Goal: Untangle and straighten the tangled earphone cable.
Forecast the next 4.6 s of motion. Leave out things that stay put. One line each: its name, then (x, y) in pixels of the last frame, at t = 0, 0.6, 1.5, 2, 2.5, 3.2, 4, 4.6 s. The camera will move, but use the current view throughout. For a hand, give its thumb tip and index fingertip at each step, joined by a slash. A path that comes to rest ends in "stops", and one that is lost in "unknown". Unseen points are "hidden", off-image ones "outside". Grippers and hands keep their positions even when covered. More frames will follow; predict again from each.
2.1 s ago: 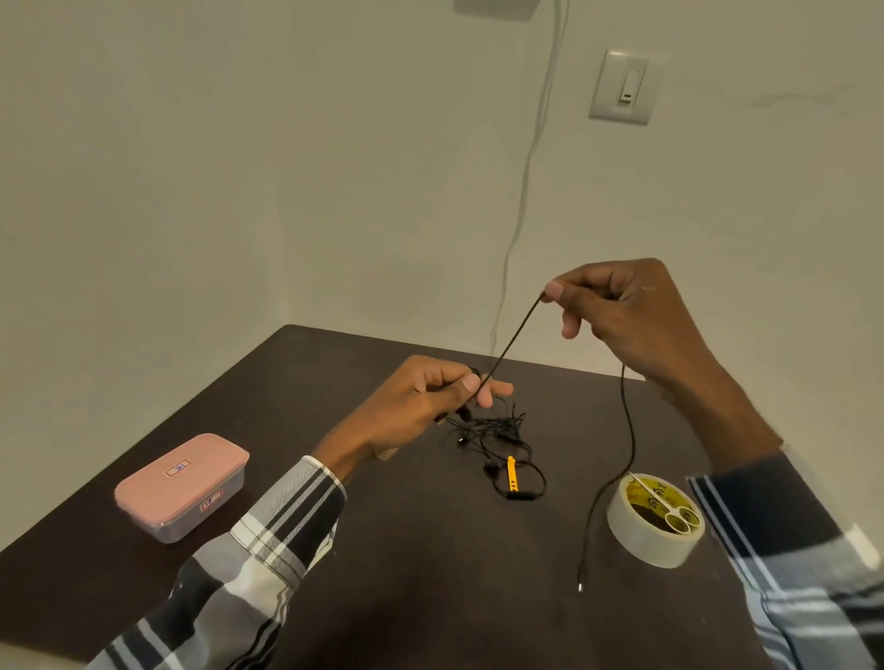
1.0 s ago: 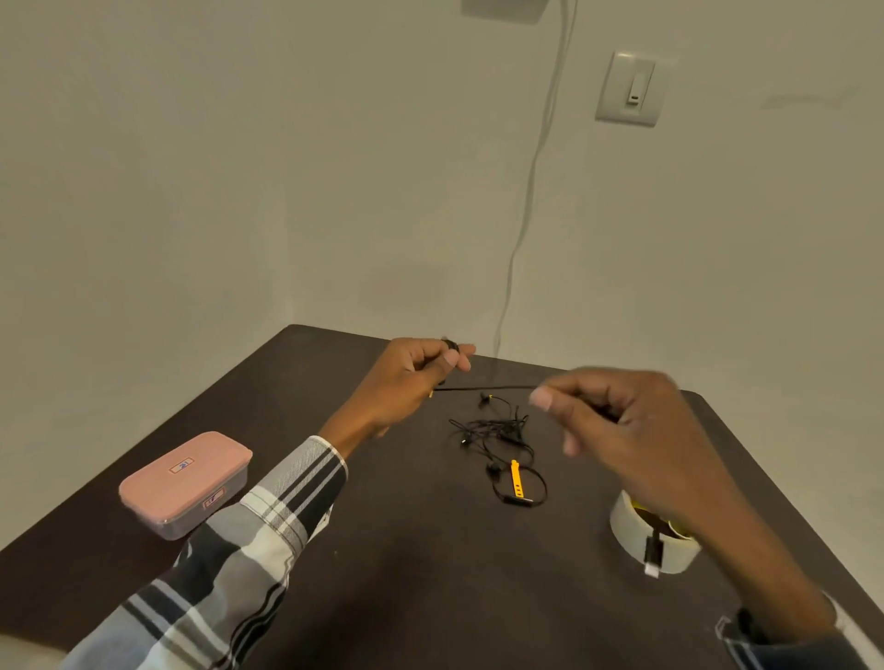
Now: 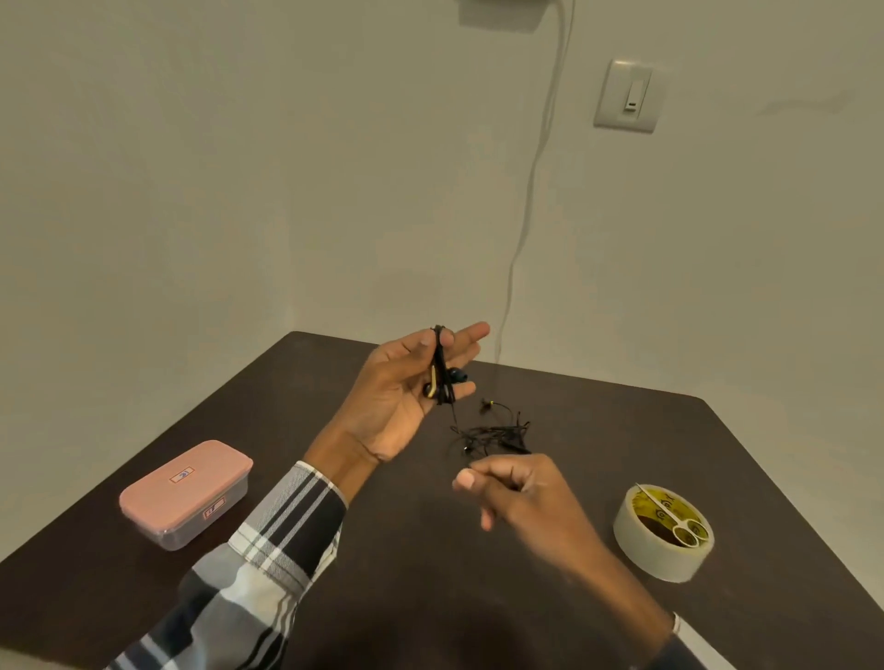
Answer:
black earphones with gold accents: (442, 373) (481, 450) (498, 436) (499, 441) (486, 439) (487, 452) stops
left hand: (441, 335)/(463, 349) (500, 423)/(503, 456) (484, 373)/(469, 419) (509, 393)/(488, 433) (474, 396)/(481, 435) (478, 405)/(478, 452) (466, 394)/(471, 439) (472, 396)/(477, 442)
right hand: (463, 469)/(456, 491) (505, 408)/(492, 417) (507, 419)/(478, 418) (502, 436)/(495, 424) (498, 438)/(506, 422) (476, 450)/(496, 434) (491, 452)/(502, 428) (472, 450)/(481, 443)

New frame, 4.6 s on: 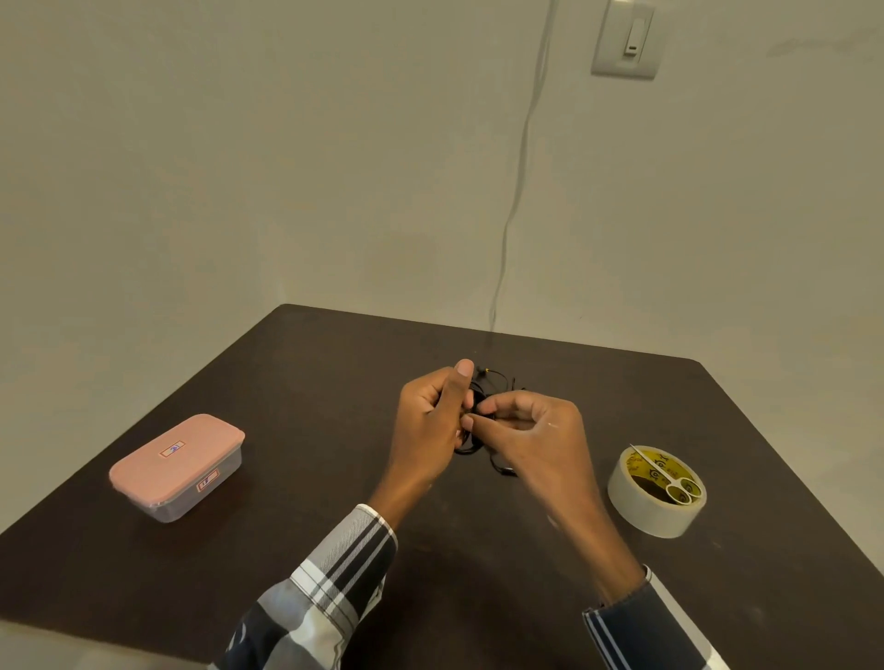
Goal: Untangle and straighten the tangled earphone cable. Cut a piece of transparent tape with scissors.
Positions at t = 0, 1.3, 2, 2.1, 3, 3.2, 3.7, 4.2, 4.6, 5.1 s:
black earphones with gold accents: (475, 419) (461, 429) (453, 443) (450, 445) (397, 511) (403, 513) stops
left hand: (465, 361)/(471, 407) (442, 379)/(458, 418) (445, 426)/(444, 406) (447, 426)/(448, 410) (405, 483)/(417, 482) (415, 485)/(422, 480) (395, 440)/(396, 444) (500, 401)/(496, 410) (579, 451)/(589, 435) (593, 485)/(618, 444)
right hand: (466, 416)/(476, 409) (483, 405)/(462, 401) (459, 413)/(446, 407) (453, 416)/(438, 410) (400, 473)/(400, 465) (423, 488)/(430, 464) (453, 448)/(446, 449) (552, 414)/(544, 416) (697, 453)/(694, 450) (668, 484)/(678, 470)

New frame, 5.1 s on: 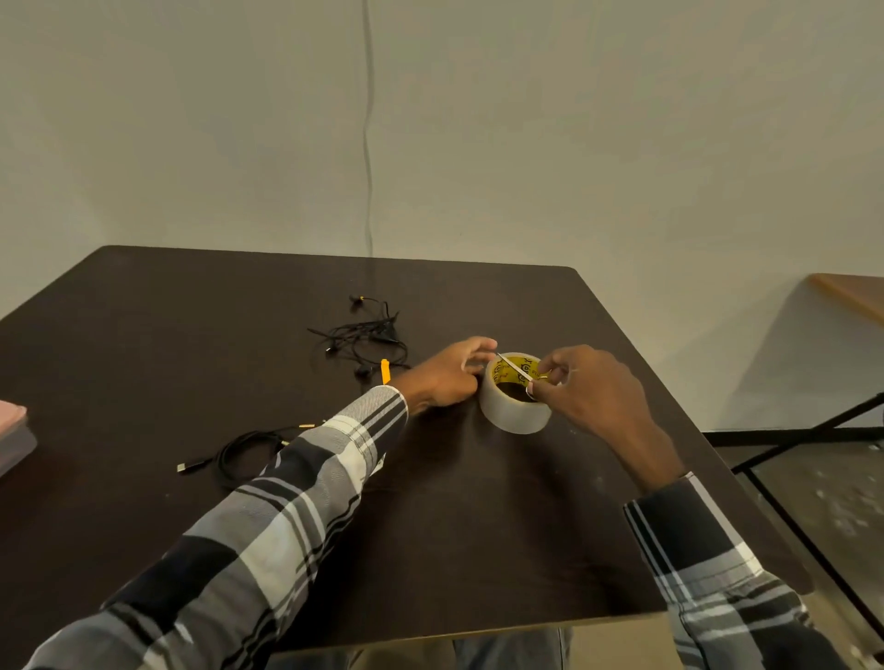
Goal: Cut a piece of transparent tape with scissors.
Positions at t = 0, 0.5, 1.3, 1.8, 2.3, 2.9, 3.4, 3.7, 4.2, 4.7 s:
roll of transparent tape: (515, 394) (515, 394) (516, 396) (518, 397) (486, 383) (412, 373) (368, 366) (353, 378) (340, 390) (325, 386)
small silver scissors: (522, 373) (526, 377) (532, 399) (544, 389) (523, 353) (460, 334) (416, 330) (395, 334) (385, 342) (401, 337)
left hand: (461, 392)/(487, 350) (471, 395)/(495, 366) (482, 403)/(484, 385) (473, 388)/(483, 395) (456, 355)/(444, 370) (402, 312)/(384, 314) (344, 293)/(341, 295) (334, 283)/(336, 288) (357, 301)/(354, 291) (355, 296)/(355, 294)
right hand: (526, 379)/(537, 365) (534, 385)/(533, 367) (522, 422)/(521, 406) (530, 416)/(533, 405) (504, 377)/(503, 373) (432, 355)/(431, 356) (387, 347)/(389, 351) (367, 348)/(372, 359) (362, 363)/(389, 351) (391, 374)/(420, 345)

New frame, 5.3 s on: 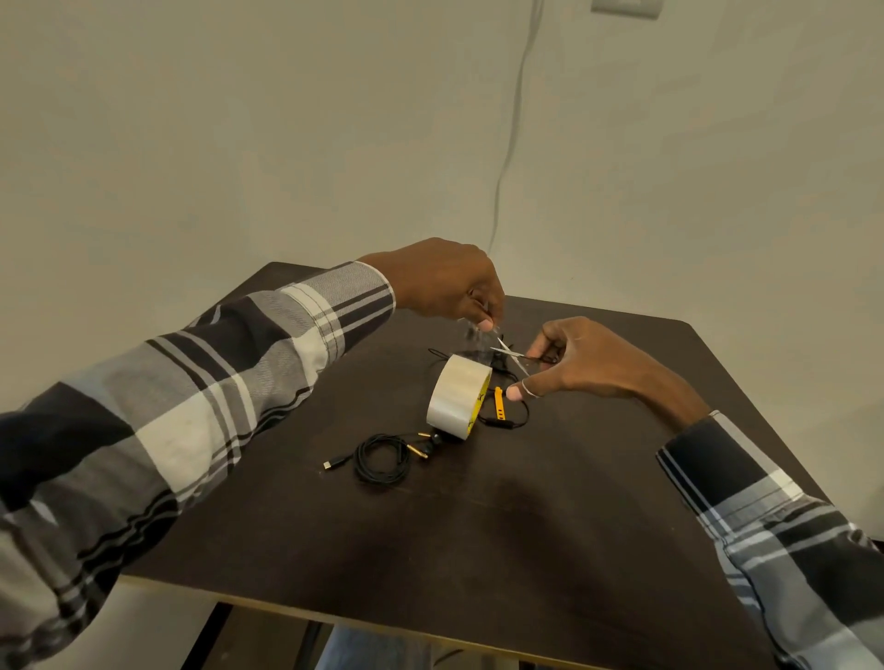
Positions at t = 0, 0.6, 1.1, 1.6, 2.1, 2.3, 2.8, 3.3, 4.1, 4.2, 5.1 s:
roll of transparent tape: (459, 397) (465, 392) (468, 394) (467, 395) (472, 395) (475, 398) (475, 394) (476, 404) (485, 410) (485, 410) (518, 424)
small silver scissors: (515, 359) (514, 353) (512, 354) (507, 352) (511, 351) (509, 352) (505, 346) (501, 352) (528, 375) (527, 379) (601, 418)
piece of transparent tape: hidden hidden hidden hidden hidden hidden hidden hidden (481, 313) (474, 318) (517, 331)
left hand: (492, 321)/(497, 320) (497, 318)/(503, 319) (496, 319)/(504, 319) (499, 319)/(507, 319) (502, 317)/(510, 319) (503, 319)/(511, 322) (507, 318)/(516, 323) (508, 327)/(520, 329) (494, 298)/(495, 300) (488, 301)/(489, 301) (527, 417)/(514, 331)
right hand: (506, 391)/(527, 367) (513, 383)/(530, 367) (514, 384)/(532, 367) (507, 383)/(526, 363) (518, 384)/(534, 367) (511, 381)/(532, 369) (500, 372)/(526, 361) (503, 381)/(529, 371) (527, 395)/(523, 378) (528, 400)/(520, 381) (590, 453)/(612, 447)

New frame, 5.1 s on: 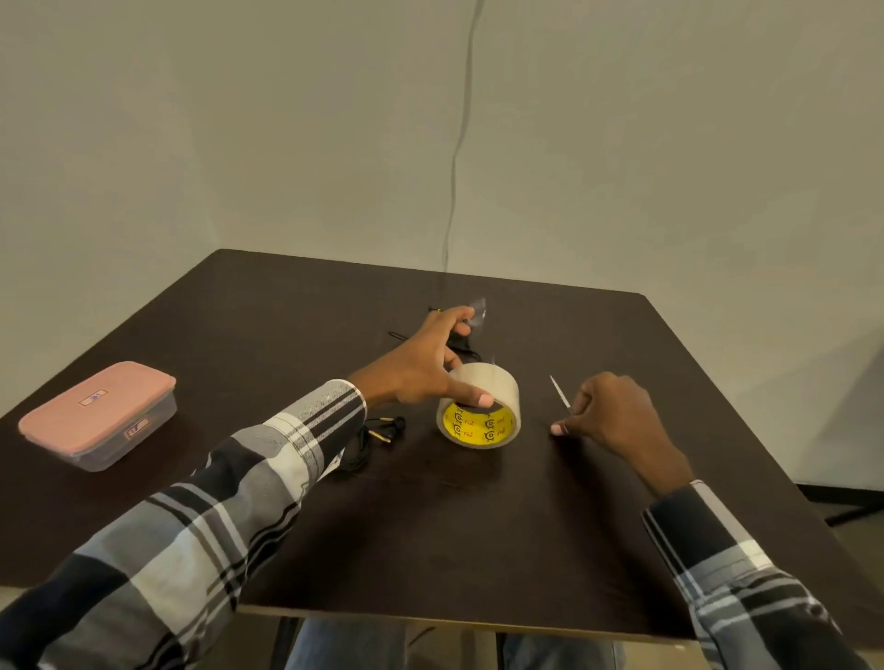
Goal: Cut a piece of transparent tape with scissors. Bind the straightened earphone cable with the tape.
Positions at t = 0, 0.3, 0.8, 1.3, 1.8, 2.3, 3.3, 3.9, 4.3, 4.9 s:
black earphones with gold accents: (362, 445) (362, 445) (362, 445) (362, 445) (362, 445) (362, 445) (362, 445) (335, 451) (330, 441) (329, 370)
roll of transparent tape: (479, 406) (523, 389) (579, 401) (573, 409) stops
small silver scissors: (562, 395) (597, 388) (614, 390) (589, 382) (583, 391) (580, 399) stops
piece of transparent tape: (477, 312) (488, 311) (510, 345) (503, 341) (495, 329) (502, 327) (442, 332) (362, 388) (338, 383) (362, 320)
left hand: (488, 398)/(473, 312) (521, 386)/(490, 312) (565, 386)/(516, 347) (557, 376)/(506, 336) (497, 344)/(495, 327) (489, 332)/(499, 318) (365, 351)/(367, 357) (337, 427)/(335, 426) (332, 412)/(328, 426) (346, 336)/(351, 337)
right hand: (553, 429)/(574, 422) (587, 420)/(595, 412) (608, 413)/(617, 414) (576, 395)/(592, 396) (580, 394)/(592, 399) (518, 318)/(527, 315) (455, 325)/(474, 299) (377, 392)/(388, 361) (355, 403)/(368, 360) (379, 345)/(398, 291)

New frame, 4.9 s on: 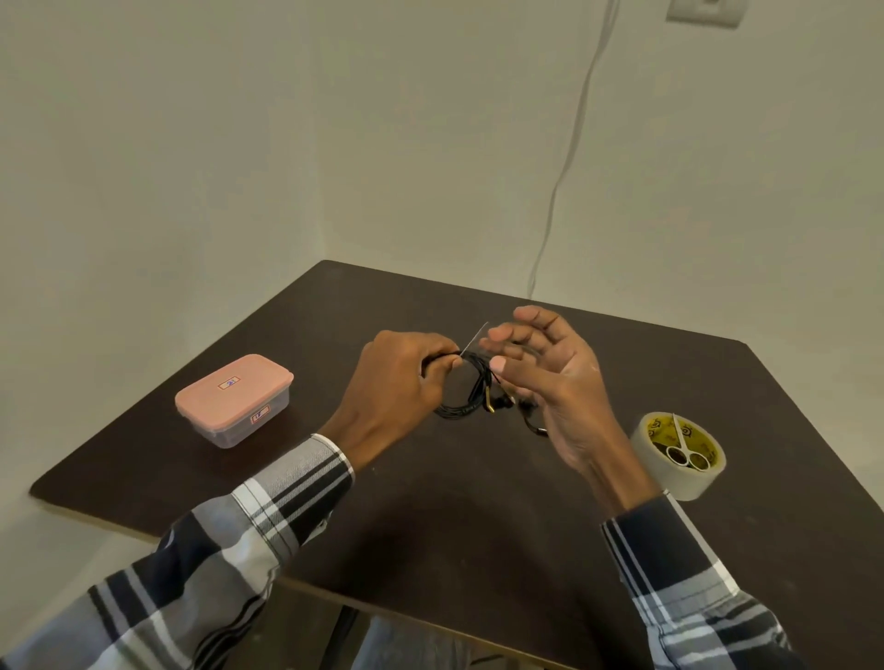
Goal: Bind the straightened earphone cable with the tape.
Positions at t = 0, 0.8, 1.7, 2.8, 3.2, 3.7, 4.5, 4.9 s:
black earphones with gold accents: (460, 385) (500, 390) (515, 388) (506, 385) (506, 398) (501, 402) (500, 403) (513, 406)
piece of transparent tape: (477, 340) (490, 340) (492, 344) (488, 360) (487, 372) (486, 378) (489, 385) (500, 378)
left hand: (458, 354)/(461, 354) (481, 357)/(485, 358) (482, 346)/(468, 340) (489, 370)/(489, 351) (478, 376)/(485, 372) (476, 382)/(484, 367) (473, 378)/(483, 373) (502, 393)/(497, 379)
right hand: (491, 366)/(512, 316) (491, 362)/(514, 316) (489, 365)/(529, 290) (494, 367)/(492, 356) (492, 380)/(485, 381) (500, 404)/(493, 382) (489, 404)/(495, 376) (499, 385)/(499, 388)

